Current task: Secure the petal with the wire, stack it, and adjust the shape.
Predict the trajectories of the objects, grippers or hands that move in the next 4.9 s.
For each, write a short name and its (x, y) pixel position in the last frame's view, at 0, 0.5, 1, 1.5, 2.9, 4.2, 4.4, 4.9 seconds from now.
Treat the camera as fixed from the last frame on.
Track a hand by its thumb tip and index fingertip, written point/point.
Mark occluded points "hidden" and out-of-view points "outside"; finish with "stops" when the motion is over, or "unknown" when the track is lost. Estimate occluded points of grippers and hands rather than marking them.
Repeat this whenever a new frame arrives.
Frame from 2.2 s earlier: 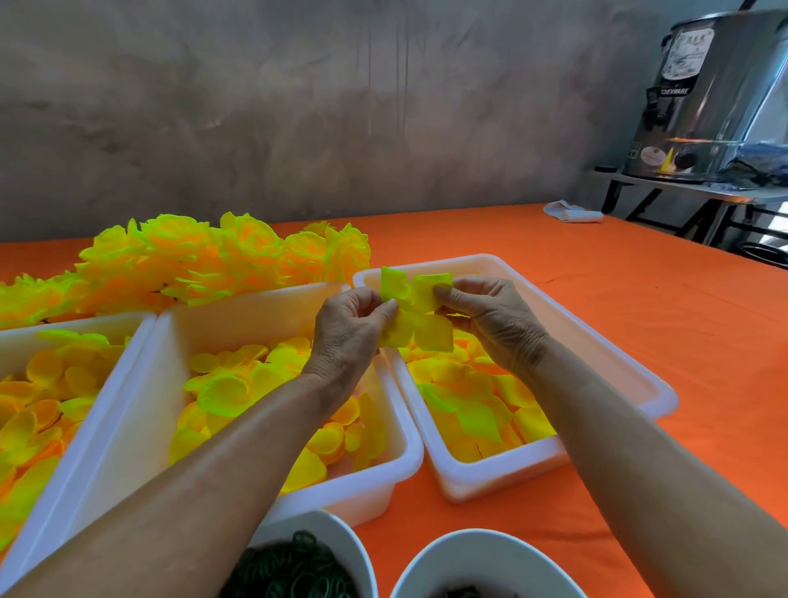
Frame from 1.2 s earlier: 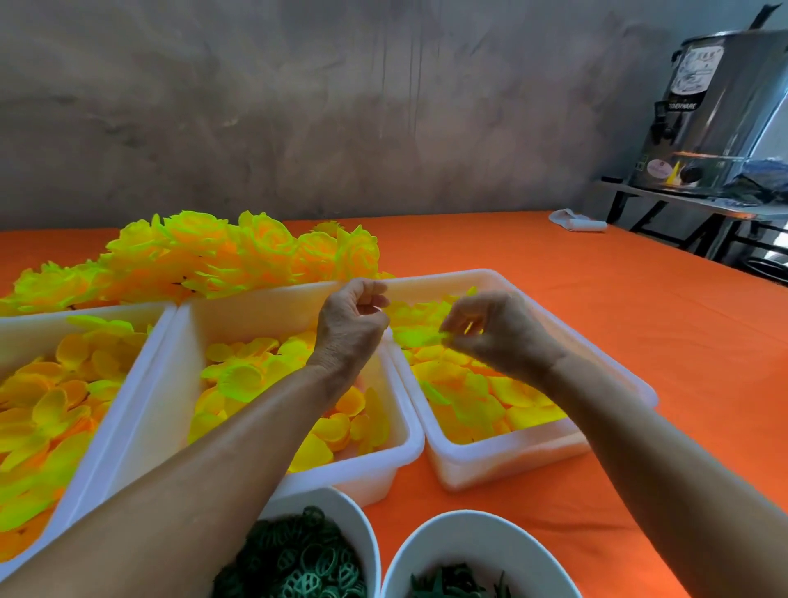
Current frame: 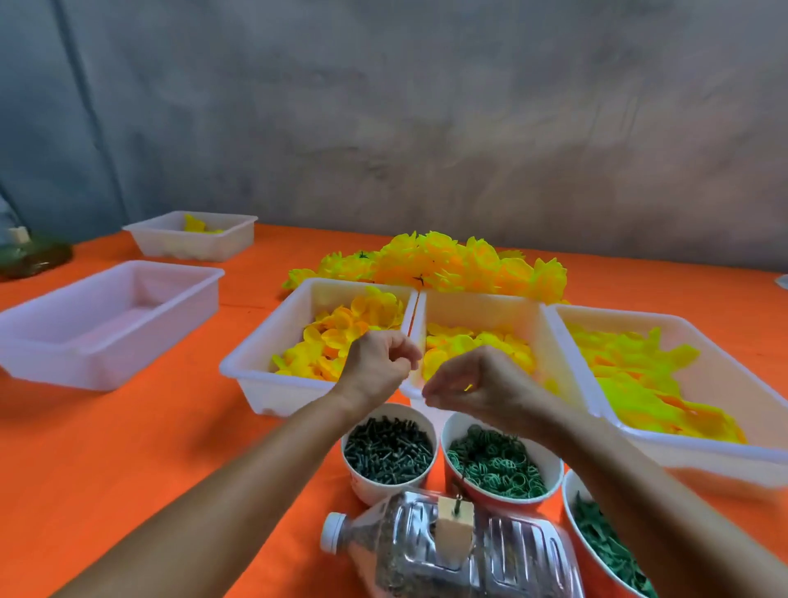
small dark green plastic tube: hidden hidden (390, 412) (459, 393) (470, 454) (460, 471) (460, 492) (458, 510)
left hand: (397, 362)/(419, 360) (376, 384)/(397, 378) (385, 383)/(401, 379) (457, 392)/(458, 397) (491, 470)/(480, 457) (485, 465)/(471, 466) (448, 464)/(459, 467) (417, 440)/(425, 447)
right hand: (428, 404)/(423, 401) (394, 448)/(380, 444) (398, 418)/(389, 415) (462, 394)/(459, 387) (482, 440)/(477, 424) (457, 458)/(458, 449) (453, 476)/(459, 470) (449, 500)/(451, 507)

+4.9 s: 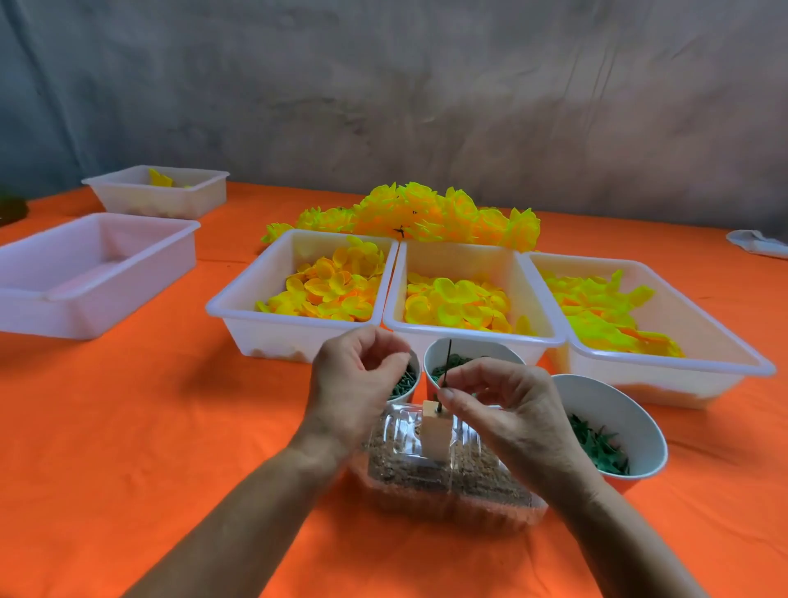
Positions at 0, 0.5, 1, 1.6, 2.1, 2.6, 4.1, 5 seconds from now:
small yellow four-lobed fabric petal: hidden hidden hidden (381, 254) (422, 321) (435, 329) (450, 341) (447, 354)
left hand: (402, 356)/(410, 357) (357, 310)/(342, 301) (337, 308)/(338, 308) (376, 259)/(373, 257) (418, 323)/(424, 334) (446, 329)/(436, 332) (454, 340)/(458, 352) (446, 356)/(449, 355)
right hand: (433, 397)/(434, 396) (432, 396)/(428, 396) (435, 398)/(433, 393) (436, 399)/(435, 393) (436, 397)/(435, 392) (495, 315)/(471, 340) (442, 340)/(453, 341) (444, 363)/(441, 363)

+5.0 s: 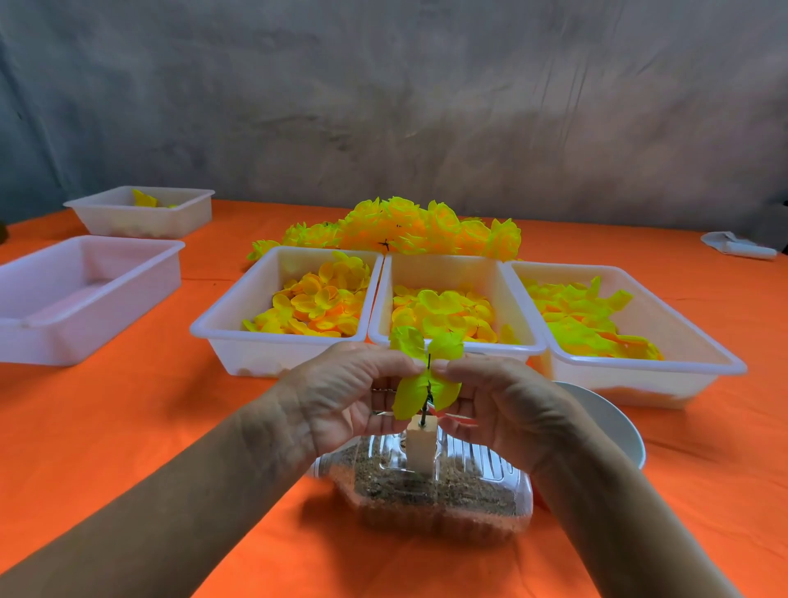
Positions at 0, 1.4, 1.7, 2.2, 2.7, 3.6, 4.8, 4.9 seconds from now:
small yellow four-lobed fabric petal: (427, 367) (422, 408) (424, 412) (425, 420) stops
green plastic ring spacer: hidden hidden hidden hidden hidden (458, 372) (461, 350) (460, 359)
left hand: (427, 370)/(430, 368) (423, 400)/(409, 394) (418, 403)/(414, 368) (436, 408)/(434, 401) (433, 408)/(427, 403) (436, 406)/(431, 395) stops
right hand: (425, 377)/(422, 377) (424, 404)/(427, 400) (424, 405)/(430, 391) (485, 358)/(483, 346) (484, 383)/(482, 391) (460, 375)/(451, 365) (462, 362)/(463, 349) (452, 371)/(460, 355)

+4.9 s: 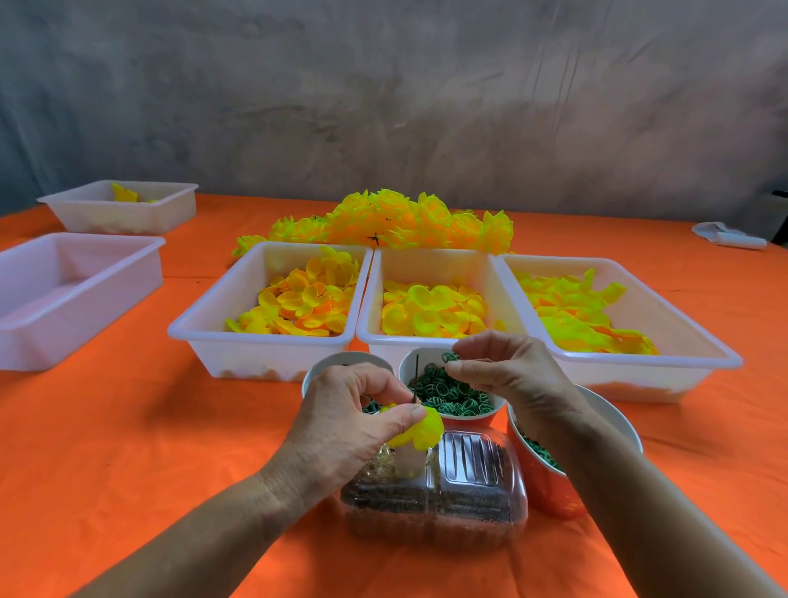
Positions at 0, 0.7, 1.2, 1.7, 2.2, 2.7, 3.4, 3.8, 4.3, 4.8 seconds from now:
green plastic ring spacer: (451, 359) (440, 360) (432, 362) (426, 362) (412, 362) (414, 363) (412, 368) (411, 372) (412, 372) (411, 363)
right hand: (443, 372)/(451, 354) (435, 375)/(438, 354) (439, 380)/(427, 356) (429, 377)/(417, 355) (412, 375)/(407, 349) (410, 377)/(408, 352) (403, 378)/(409, 357) (403, 380)/(407, 361) (409, 382)/(411, 357) (408, 373)/(412, 349)

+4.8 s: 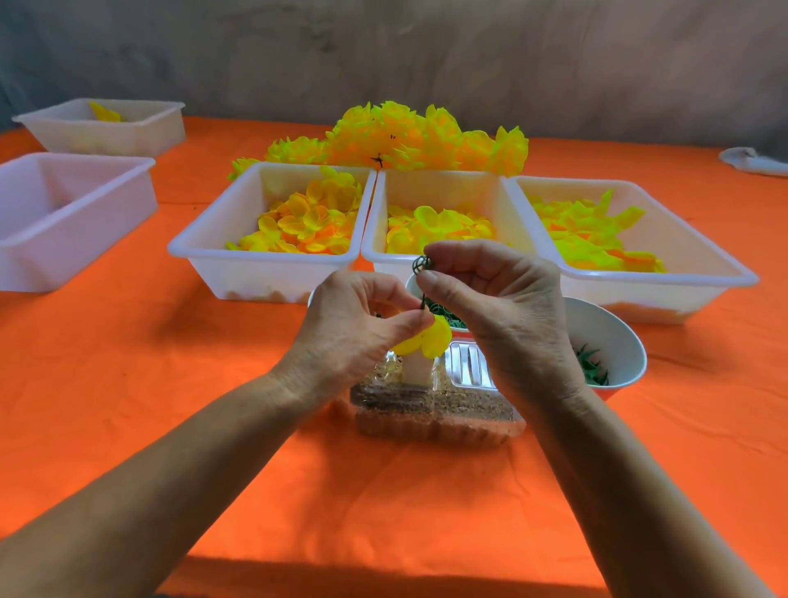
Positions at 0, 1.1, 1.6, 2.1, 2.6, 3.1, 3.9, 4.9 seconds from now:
green plastic ring spacer: (421, 265) (433, 254) (426, 255) (422, 263) (426, 271) (420, 288) (421, 313) (419, 317)
left hand: (433, 314)/(425, 316) (435, 315)/(426, 319) (433, 315)/(425, 318) (434, 315)/(424, 318) (436, 313)/(427, 318) (448, 304)/(429, 310) (422, 309)/(425, 301) (418, 317)/(418, 314)
right hand: (417, 276)/(422, 251) (419, 272)/(426, 261) (416, 272)/(426, 258) (414, 277)/(423, 263) (415, 284)/(427, 264) (414, 298)/(420, 282) (423, 314)/(420, 301) (426, 322)/(424, 322)

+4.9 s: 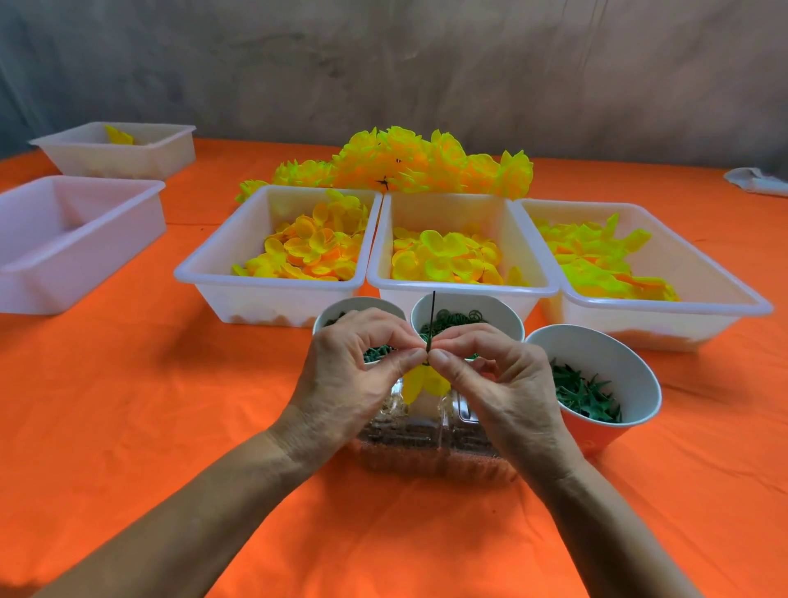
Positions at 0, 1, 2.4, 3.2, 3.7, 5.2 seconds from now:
large yellow four-lobed fabric petal: hidden hidden (465, 253) (459, 244) (435, 281) (434, 301)
left hand: (425, 350)/(425, 347) (453, 352)/(435, 358) (454, 356)/(439, 352) (455, 208)/(438, 254) (425, 275)/(431, 280) (430, 292)/(429, 292)
right hand: (433, 357)/(431, 357) (416, 260)/(415, 240) (478, 218)/(461, 223) (461, 247)/(456, 198) (452, 282)/(434, 253) (439, 310)/(413, 279)

